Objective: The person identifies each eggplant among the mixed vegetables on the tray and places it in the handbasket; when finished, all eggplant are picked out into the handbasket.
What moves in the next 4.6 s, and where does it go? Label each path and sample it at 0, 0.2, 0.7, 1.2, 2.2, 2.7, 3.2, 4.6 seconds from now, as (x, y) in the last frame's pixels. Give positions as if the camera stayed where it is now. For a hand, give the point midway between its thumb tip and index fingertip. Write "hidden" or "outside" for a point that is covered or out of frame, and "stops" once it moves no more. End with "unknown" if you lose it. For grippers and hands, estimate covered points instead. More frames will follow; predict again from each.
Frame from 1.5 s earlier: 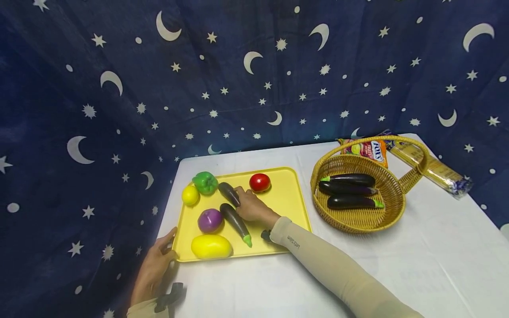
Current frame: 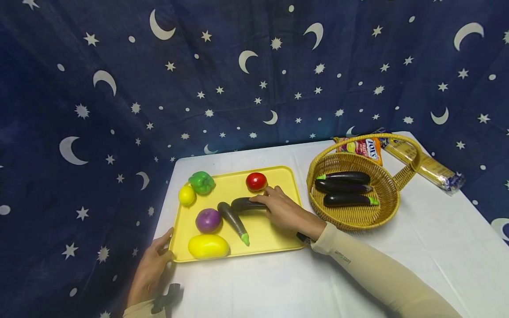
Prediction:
dark purple eggplant: (251, 204) (259, 203) (281, 203) (315, 198) (346, 202) (350, 206) (347, 207) hidden
right hand: (261, 205) (269, 205) (292, 205) (329, 202) (355, 201) stops

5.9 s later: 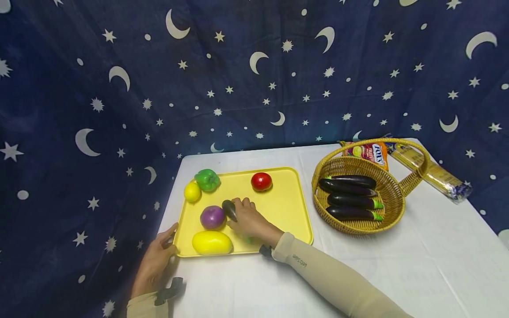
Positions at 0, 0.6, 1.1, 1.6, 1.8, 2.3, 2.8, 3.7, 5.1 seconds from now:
dark purple eggplant: (235, 216) (235, 216) (242, 210) (259, 210) (269, 210) (304, 216) (339, 211) (353, 212) (352, 211)
right hand: (231, 213) (234, 214) (242, 210) (259, 210) (269, 210) (303, 218) (339, 212) (359, 212) (358, 200)

